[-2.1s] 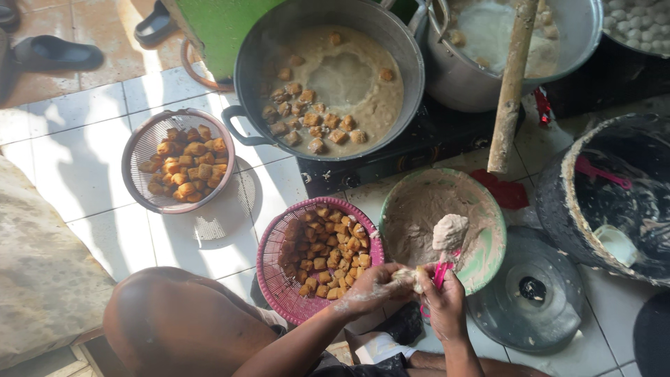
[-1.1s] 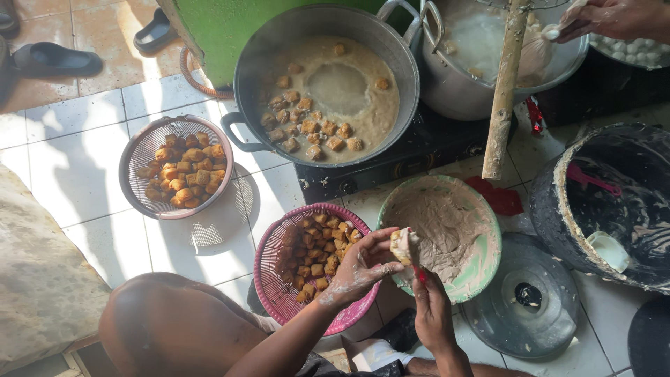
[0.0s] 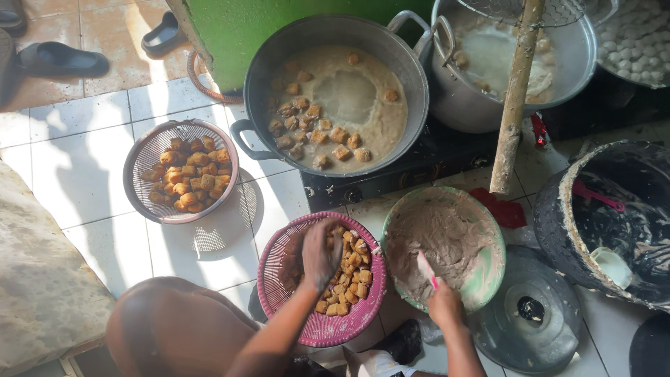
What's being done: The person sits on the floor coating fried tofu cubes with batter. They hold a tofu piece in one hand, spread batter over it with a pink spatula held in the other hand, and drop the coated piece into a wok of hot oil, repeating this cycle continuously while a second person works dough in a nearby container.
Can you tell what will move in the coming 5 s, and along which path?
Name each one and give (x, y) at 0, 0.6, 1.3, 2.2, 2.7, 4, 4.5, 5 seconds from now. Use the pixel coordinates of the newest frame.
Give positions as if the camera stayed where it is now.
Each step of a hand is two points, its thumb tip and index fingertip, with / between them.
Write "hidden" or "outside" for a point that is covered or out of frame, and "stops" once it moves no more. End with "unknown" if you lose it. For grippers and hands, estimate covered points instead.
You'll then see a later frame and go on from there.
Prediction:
pink spatula: (430, 274) (425, 278) (450, 285) (458, 290) (439, 288) (451, 273) (404, 282) (435, 285)
fried tofu cube: hidden hidden (421, 293) (425, 298) (407, 253) hidden hidden hidden
left hand: (338, 233)/(335, 216) (317, 296)/(312, 282) (421, 302)/(420, 278) (426, 308)/(427, 293) (403, 253)/(403, 252) (343, 160)/(322, 135) (313, 264)/(303, 250) (315, 234)/(310, 232)
right hand: (430, 289)/(434, 277) (431, 293)/(424, 286) (428, 297)/(431, 293) (429, 300)/(436, 290) (444, 295)/(417, 299) (451, 291)/(446, 284) (411, 292)/(408, 289) (435, 299)/(432, 295)

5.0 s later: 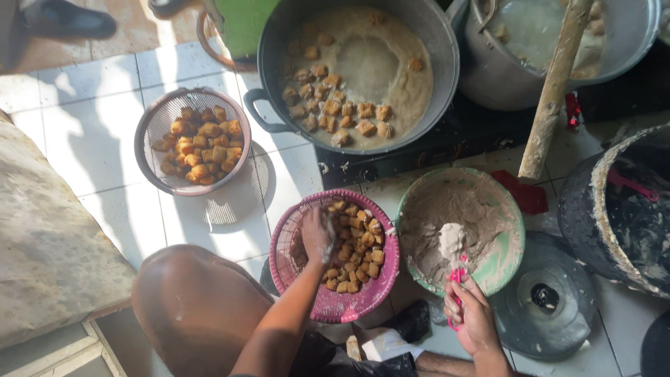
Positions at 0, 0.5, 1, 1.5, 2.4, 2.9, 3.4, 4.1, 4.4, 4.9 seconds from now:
pink spatula: (456, 269) (472, 272) (479, 273) (477, 272) (459, 269) (450, 260) (426, 258) (458, 271) (459, 275) (457, 267)
fried tofu cube: hidden (442, 272) (452, 273) (445, 267) (420, 235) hidden hidden hidden hidden hidden
fried tofu cube: hidden hidden hidden hidden hidden hidden hidden (405, 259) (431, 273) (433, 277)
left hand: (332, 211)/(328, 209) (441, 273)/(446, 265) (445, 281)/(445, 272) (437, 263)/(437, 262) (425, 250)/(423, 233) (350, 151)/(332, 129) (345, 275)/(344, 254) (402, 249)/(408, 249) (431, 277)/(426, 263) (419, 273)/(420, 273)
right hand: (455, 283)/(452, 279) (449, 280)/(448, 277) (454, 283)/(453, 279) (457, 278)/(450, 278) (463, 286)/(472, 275) (452, 275)/(454, 267) (432, 265)/(428, 263) (435, 285)/(440, 278) (436, 281)/(437, 275) (441, 281)/(438, 279)

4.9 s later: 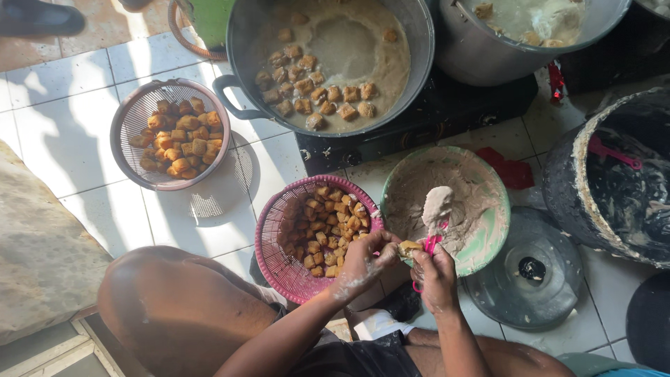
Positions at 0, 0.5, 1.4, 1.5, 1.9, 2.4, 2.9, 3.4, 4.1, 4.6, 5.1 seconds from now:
pink spatula: (432, 237) (417, 244) (419, 240) (425, 235) (423, 225) (422, 232) (398, 226) (426, 259) (435, 244) (444, 246) (431, 247)
fried tofu cube: (409, 248) (383, 213) (376, 207) (366, 201) (353, 194) hidden hidden hidden hidden hidden hidden
fried tofu cube: hidden hidden hidden hidden hidden hidden hidden hidden (410, 253) (425, 255) (407, 258)
left hand: (395, 245)/(397, 245) (367, 207)/(376, 212) (384, 223)/(370, 172) (370, 211)/(357, 159) (365, 202)/(349, 170) (337, 188)/(332, 171) (315, 257)/(312, 236) (315, 258)/(309, 253) (404, 251)/(414, 249) (416, 255)/(415, 246) (408, 257)/(412, 248)
right hand: (418, 252)/(415, 251) (423, 251)/(399, 255) (426, 253)/(431, 237) (429, 250)/(434, 236) (428, 243)/(421, 234) (425, 245)/(425, 237) (398, 236)/(396, 231) (434, 271)/(433, 267) (424, 255)/(424, 255) (434, 257)/(428, 254) (411, 269)/(417, 259)

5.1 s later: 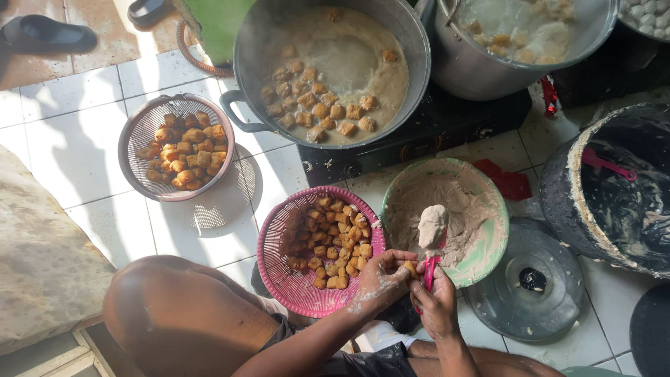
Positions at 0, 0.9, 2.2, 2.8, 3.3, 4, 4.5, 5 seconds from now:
pink spatula: (431, 258) (436, 248) (510, 244) (459, 201) (448, 187) (406, 163) (399, 160) (446, 179)
fried tofu cube: (408, 269) (412, 254) hidden hidden hidden hidden hidden hidden
fried tofu cube: hidden hidden hidden hidden hidden (374, 184) (367, 182) (403, 208)
left hand: (408, 267)/(413, 259) (399, 255)/(404, 255) (324, 105)/(296, 83) (339, 253)/(327, 236) (336, 244)/(331, 240) (375, 201)/(361, 168) (366, 192)/(357, 189) (408, 211)/(410, 212)
right hand: (412, 280)/(418, 270) (419, 259)/(416, 261) (516, 254)/(489, 251) (462, 212)/(444, 210) (449, 196)/(436, 197) (387, 188)/(393, 179) (377, 188)/(381, 181) (424, 206)/(423, 199)

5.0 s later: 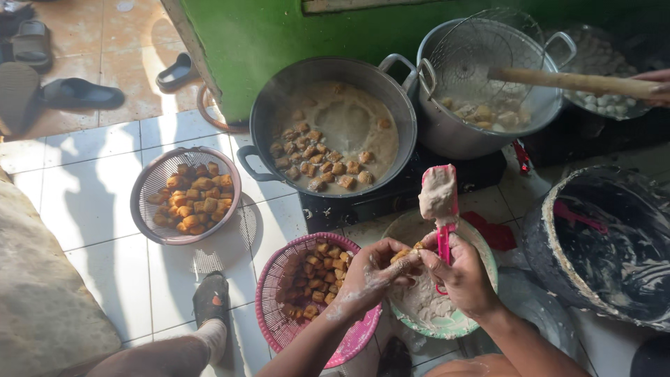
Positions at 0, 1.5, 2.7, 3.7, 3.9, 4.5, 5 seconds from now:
pink spatula: (443, 228) (459, 233) (416, 296) (455, 266) (457, 248) (482, 250) (462, 261)
fried tofu cube: (406, 254) (369, 232) hidden hidden hidden hidden hidden
fried tofu cube: hidden hidden hidden (378, 259) (425, 262) (450, 271) (416, 228)
left hand: (411, 257)/(412, 258) (381, 240)/(367, 230) (318, 314)/(315, 297) (375, 256)/(375, 250) (419, 263)/(421, 252) (438, 269)/(449, 262) (416, 233)/(414, 232)
right hand: (425, 252)/(423, 246) (464, 248)/(446, 250) (418, 303)/(411, 299) (445, 284)/(444, 282) (438, 278)/(439, 265) (469, 272)/(465, 267) (469, 265)/(444, 268)

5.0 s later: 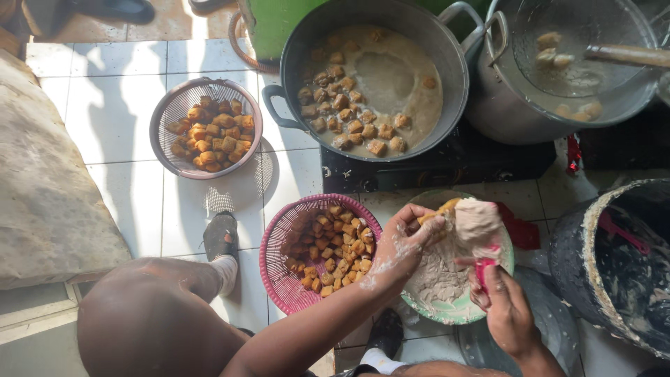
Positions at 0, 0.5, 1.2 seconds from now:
pink spatula: (484, 260) (480, 247) (487, 244)
left hand: (439, 221)/(437, 219) (440, 244)/(435, 197) (350, 155)/(342, 128)
right hand: (491, 267)/(461, 263) (484, 262)/(489, 247) (489, 256)/(477, 245)

